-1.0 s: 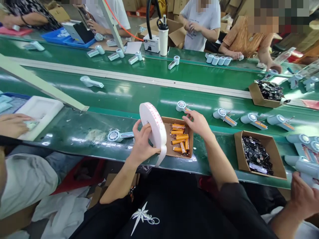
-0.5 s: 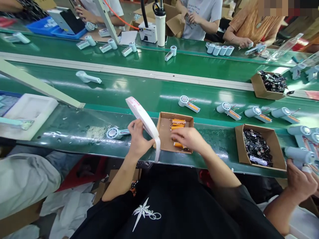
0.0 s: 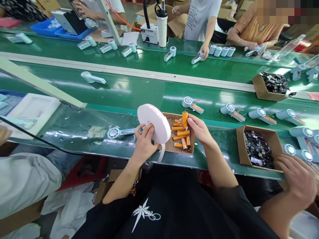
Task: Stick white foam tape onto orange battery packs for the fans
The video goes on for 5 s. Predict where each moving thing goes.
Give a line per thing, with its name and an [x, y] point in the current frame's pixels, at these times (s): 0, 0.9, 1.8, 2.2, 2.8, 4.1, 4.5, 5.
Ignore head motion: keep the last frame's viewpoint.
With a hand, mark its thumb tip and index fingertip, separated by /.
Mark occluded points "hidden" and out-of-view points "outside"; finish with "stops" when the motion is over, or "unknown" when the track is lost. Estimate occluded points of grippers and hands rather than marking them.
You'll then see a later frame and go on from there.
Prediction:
white foam tape roll: [154, 123] [162, 131] [175, 131] stops
light blue fan housing: [119, 133] [119, 133] [141, 108] [177, 107] [178, 106] [192, 104] stops
light blue fan housing: [92, 78] [92, 78] [92, 78] [92, 78] [92, 78] [111, 89] [134, 121] [133, 116]
orange battery pack: [185, 120] [194, 123] [245, 141] [205, 110] [182, 107] [198, 108] stops
left hand: [155, 141]/[156, 126] [175, 146]/[169, 133] [143, 114]/[146, 111] [178, 107]/[176, 104] [182, 103]/[181, 100] [102, 79]/[110, 79] [149, 111]/[145, 114] [173, 139]/[176, 130]
right hand: [186, 119]/[179, 116] [200, 122]/[199, 118] [239, 140]/[251, 133] [200, 109]/[203, 103] [179, 110]/[180, 106] [217, 148]/[215, 145] stops

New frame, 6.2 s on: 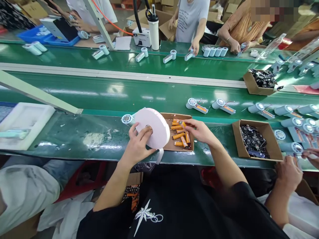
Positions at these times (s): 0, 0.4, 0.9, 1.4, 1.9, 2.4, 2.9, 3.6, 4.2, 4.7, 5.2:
white foam tape roll: [152, 128] [160, 128] [165, 124] [178, 130] stops
light blue fan housing: [129, 119] [129, 119] [129, 119] [129, 119] [156, 105] [176, 105] [178, 103] [179, 101] [188, 101] [219, 139] [215, 136]
orange battery pack: [184, 126] [190, 128] [193, 128] [229, 107] [240, 135] [183, 102] [184, 103] [185, 104] [203, 123] [221, 144] [215, 156]
black circuit board: hidden hidden hidden hidden hidden hidden hidden hidden hidden [269, 139] [223, 138]
left hand: [155, 144]/[153, 132] [160, 144]/[162, 131] [169, 139]/[172, 127] [180, 146]/[176, 131] [153, 110]/[155, 111] [177, 103]/[175, 102] [181, 100]/[179, 99] [155, 115]/[153, 114] [192, 101]/[189, 98] [217, 133]/[221, 138] [169, 105]/[170, 107]
right hand: [185, 127]/[180, 123] [186, 132]/[182, 124] [190, 130]/[189, 124] [235, 108]/[237, 102] [239, 133]/[245, 128] [180, 103]/[181, 98] [179, 108]/[178, 106] [238, 137]/[235, 135] [262, 140]/[262, 138] [281, 140]/[284, 137] [232, 139]/[228, 141]

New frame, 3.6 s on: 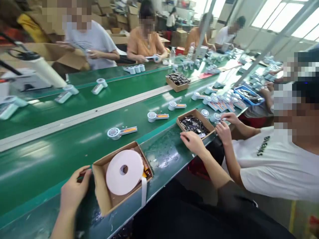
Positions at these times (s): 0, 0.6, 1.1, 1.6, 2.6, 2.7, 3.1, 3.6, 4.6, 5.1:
light blue fan housing: [120, 132] [131, 125] [173, 146] [167, 147] [162, 146] [164, 146] [167, 159] stops
orange battery pack: [128, 131] [153, 141] [176, 149] [171, 175] stops
black circuit board: hidden hidden [197, 129] [174, 144] [165, 164] [162, 165] [164, 161] [163, 166] [161, 173] [160, 175]
left hand: [92, 169]/[91, 168] [133, 124]/[130, 122] [168, 142]/[174, 143] [104, 147]/[108, 148] [171, 162]/[170, 162] [167, 160]/[165, 158] [168, 157]/[168, 162] [167, 162]/[166, 168] [163, 174]/[161, 171] [163, 176]/[160, 171]
right hand: [183, 135]/[182, 134] [201, 124]/[200, 122] [201, 126]/[202, 122] [178, 141]/[180, 143] [162, 148]/[157, 146] [164, 148]/[159, 147] [173, 161]/[170, 161] [176, 161]/[172, 161] [167, 170]/[164, 170] [167, 171]/[163, 172]

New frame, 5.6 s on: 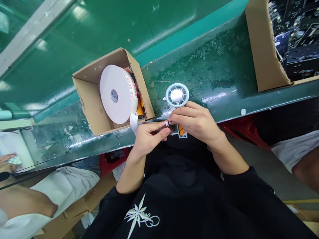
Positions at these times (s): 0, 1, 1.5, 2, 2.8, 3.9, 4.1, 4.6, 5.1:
left hand: [171, 129]/[171, 126] [166, 124]/[168, 116] [167, 124]/[171, 117] [166, 124]/[171, 118] [173, 131]/[171, 119] [173, 128]/[169, 118] [171, 129]/[170, 119] [174, 131]/[170, 120] [174, 131]/[171, 119]
right hand: [173, 119]/[166, 121] [181, 117]/[179, 107] [176, 119]/[169, 121] [174, 118]/[170, 119] [174, 119]/[168, 119] [173, 123]/[171, 120] [174, 124]/[167, 125] [177, 122]/[169, 124] [177, 123]/[170, 124]

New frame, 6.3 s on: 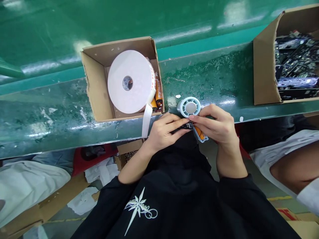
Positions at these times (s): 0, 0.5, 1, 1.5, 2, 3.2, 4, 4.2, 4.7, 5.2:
light blue fan housing: [192, 115] [193, 116] [190, 114] [190, 116] [201, 114] [202, 109] [200, 102] [199, 107] [192, 123] [187, 121]
orange battery pack: [200, 133] [196, 134] [194, 132] [191, 132] hidden hidden hidden hidden hidden hidden
black circuit board: [185, 126] [182, 127] [182, 125] [184, 125] [189, 114] [185, 111] [185, 116] [183, 121] [180, 133] [180, 130]
left hand: [189, 130]/[191, 121] [185, 129]/[186, 120] [185, 130]/[188, 119] [185, 129]/[184, 120] [188, 123]/[186, 116] [180, 128]/[184, 123] [183, 128]/[186, 120] [183, 128]/[185, 122] [183, 130]/[186, 122] [185, 135]/[187, 124]
right hand: [195, 120]/[187, 118] [194, 126]/[190, 123] [196, 122]/[187, 119] [197, 121]/[189, 108] [194, 127]/[208, 104] [194, 123]/[208, 101] [193, 114]/[206, 94] stops

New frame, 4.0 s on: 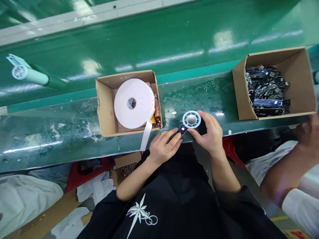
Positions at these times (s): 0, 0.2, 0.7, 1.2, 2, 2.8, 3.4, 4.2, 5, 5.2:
white foam tape roll: [134, 104] [134, 104] [134, 104] [134, 104] [134, 104] [134, 104] [86, 134] [87, 129] [84, 126] [96, 130]
light blue fan housing: [189, 122] [188, 124] [185, 130] [185, 129] hidden outside stops
black circuit board: [178, 133] [176, 139] [173, 152] [172, 147] hidden [168, 25] stops
orange battery pack: hidden hidden hidden hidden hidden hidden hidden [115, 104] [115, 126] [131, 113]
left hand: [179, 141]/[181, 134] [179, 141]/[180, 135] [179, 143]/[181, 136] [180, 147]/[183, 138] [74, 140]/[79, 133] [139, 129]/[135, 111] [108, 161]/[68, 140] [97, 147]/[77, 137] [101, 144]/[82, 133] [119, 144]/[93, 135]

